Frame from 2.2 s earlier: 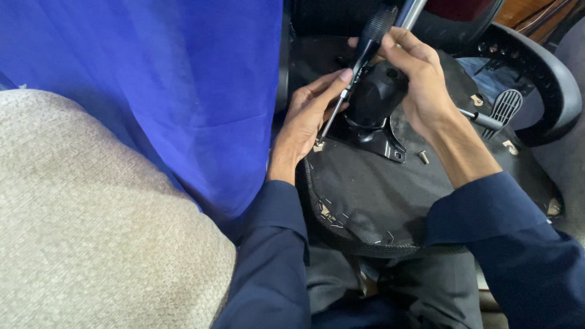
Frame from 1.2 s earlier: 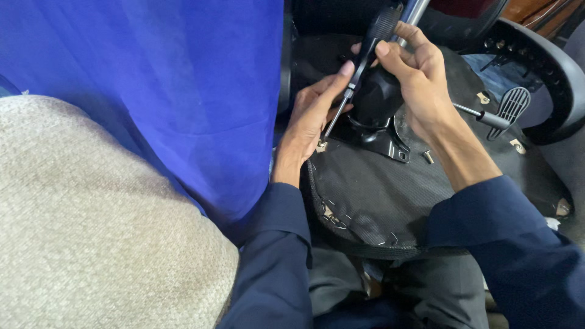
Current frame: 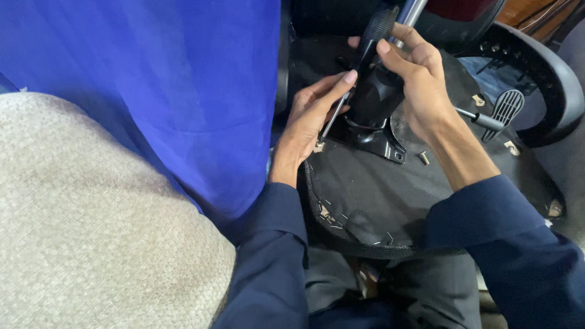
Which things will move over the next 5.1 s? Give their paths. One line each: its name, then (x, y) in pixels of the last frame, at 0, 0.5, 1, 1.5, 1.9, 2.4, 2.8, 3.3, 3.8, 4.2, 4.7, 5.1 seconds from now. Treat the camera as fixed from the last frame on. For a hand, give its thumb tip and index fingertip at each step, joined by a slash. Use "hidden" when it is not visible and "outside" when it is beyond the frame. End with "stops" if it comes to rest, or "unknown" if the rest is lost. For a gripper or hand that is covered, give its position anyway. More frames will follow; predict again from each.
left hand: (349, 81)/(353, 79) (346, 75)/(355, 82) (344, 70)/(355, 83) (346, 74)/(357, 83) (358, 87)/(355, 76) (359, 87)/(355, 77) (355, 86)/(352, 80) (354, 85)/(350, 78) (350, 82)/(348, 77) (342, 79)/(349, 76) stops
right hand: (383, 47)/(374, 31) (377, 46)/(377, 25) (375, 42)/(373, 22) (375, 47)/(374, 27) (372, 49)/(371, 26) (374, 49)/(372, 27) (375, 47)/(367, 27) (382, 44)/(371, 27) (375, 41)/(367, 24) (382, 44)/(368, 24) (376, 41)/(365, 25) (371, 45)/(373, 24)

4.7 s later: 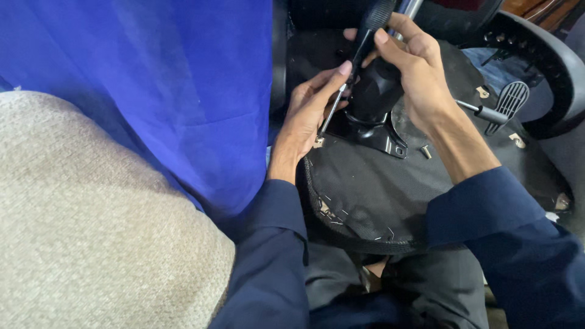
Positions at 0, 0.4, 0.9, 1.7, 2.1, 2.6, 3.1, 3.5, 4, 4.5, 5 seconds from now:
left hand: (345, 70)/(353, 74) (345, 69)/(353, 73) (351, 74)/(354, 71) (354, 72)/(356, 71) (355, 70)/(360, 70) (359, 72)/(356, 70) (361, 77)/(355, 71) (356, 70)/(358, 72) (355, 70)/(355, 68) (351, 62)/(355, 77) (345, 58)/(356, 78)
right hand: (376, 32)/(365, 16) (372, 37)/(374, 16) (369, 40)/(367, 20) (372, 43)/(369, 17) (371, 40)/(377, 14) (366, 47)/(364, 28) (368, 47)/(364, 27) (367, 46)/(369, 27) (372, 42)/(368, 20) (372, 39)/(367, 20) (376, 34)/(369, 12)

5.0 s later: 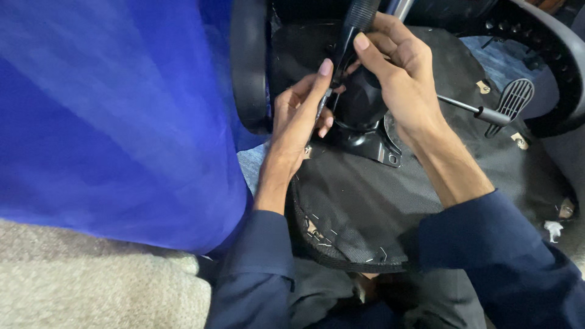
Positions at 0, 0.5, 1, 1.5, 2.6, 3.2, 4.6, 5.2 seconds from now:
left hand: (326, 67)/(341, 85) (324, 70)/(341, 81) (333, 74)/(338, 74) (292, 63)/(327, 69) (323, 74)/(335, 78) (345, 91)/(337, 76) (323, 72)/(337, 78) (314, 73)/(341, 86)
right hand: (358, 40)/(350, 12) (359, 39)/(350, 10) (348, 50)/(348, 13) (351, 40)/(352, 2) (342, 47)/(343, 13) (343, 56)/(348, 16) (347, 44)/(352, 16) (342, 53)/(340, 24)

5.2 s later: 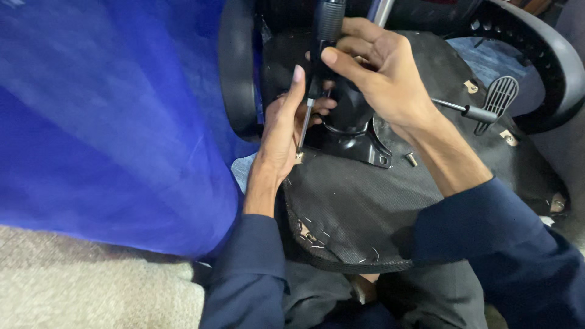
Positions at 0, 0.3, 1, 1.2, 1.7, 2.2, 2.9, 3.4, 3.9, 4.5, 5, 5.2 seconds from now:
black-handled screwdriver: (318, 71) (323, 72) (323, 72) (322, 73) (323, 72) (330, 68) (330, 65) (333, 65) (335, 66) (335, 67) (326, 67) (322, 64)
left hand: (301, 77)/(329, 89) (328, 94)/(325, 84) (304, 77)/(331, 84) (313, 83)/(325, 82) (310, 79)/(325, 86) (314, 82)/(325, 79) (327, 88)/(325, 84) (329, 89)/(324, 83) (329, 85)/(325, 84) (334, 93)/(326, 83) (326, 88)/(322, 82) (304, 79)/(326, 94)
right hand: (326, 57)/(323, 30) (329, 62)/(326, 31) (331, 55)/(342, 13) (334, 66)/(329, 30) (337, 61)/(333, 29) (343, 56)/(337, 30) (323, 59)/(323, 29) (328, 57)/(326, 21) (335, 55)/(327, 34) (332, 62)/(328, 31) (328, 69)/(323, 39) (330, 60)/(325, 32)

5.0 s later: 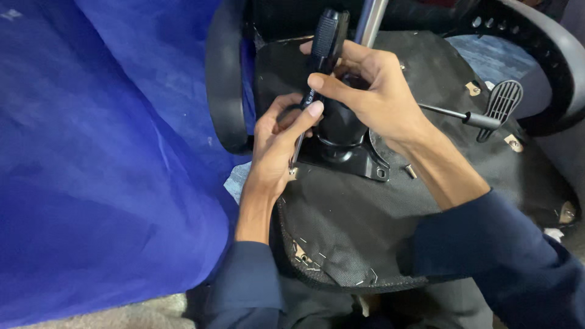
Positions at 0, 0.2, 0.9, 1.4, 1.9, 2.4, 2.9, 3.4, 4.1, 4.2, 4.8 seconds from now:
left hand: (316, 106)/(313, 98) (293, 97)/(318, 110) (307, 98)/(317, 110) (298, 98)/(319, 119) (300, 97)/(318, 117) (290, 97)/(315, 114) (302, 100)/(320, 117) (312, 111)/(315, 106) (297, 95)/(315, 120) (300, 96)/(312, 118) (307, 98)/(316, 112)
right hand: (317, 88)/(311, 56) (318, 79)/(312, 49) (324, 79)/(319, 52) (325, 81)/(315, 48) (321, 83)/(315, 51) (314, 81)/(310, 51) (311, 89)/(309, 49) (310, 95)/(306, 58) (317, 78)/(316, 40) (325, 80)/(318, 49) (326, 80)/(318, 43)

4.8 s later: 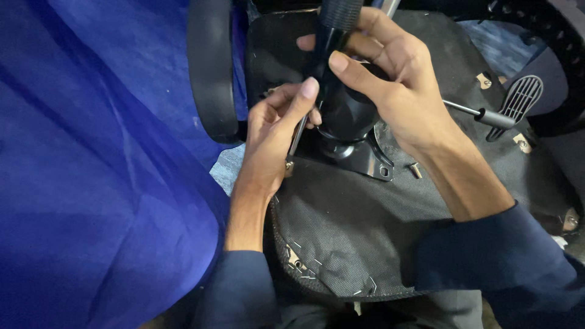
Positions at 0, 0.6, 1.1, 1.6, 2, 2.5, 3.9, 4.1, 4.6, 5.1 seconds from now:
left hand: (312, 85)/(321, 102) (310, 83)/(324, 106) (306, 86)/(324, 107) (290, 81)/(317, 112) (324, 104)/(321, 113) (325, 110)/(325, 114) (310, 82)/(326, 113) (325, 101)/(327, 109) (321, 98)/(316, 104) (323, 101)/(318, 90)
right hand: (337, 64)/(330, 19) (333, 70)/(324, 30) (331, 68)/(326, 21) (330, 70)/(326, 28) (322, 78)/(319, 30) (323, 83)/(320, 31) (333, 71)/(327, 21) (327, 79)/(328, 25) (321, 78)/(319, 21) (319, 77)/(318, 14)

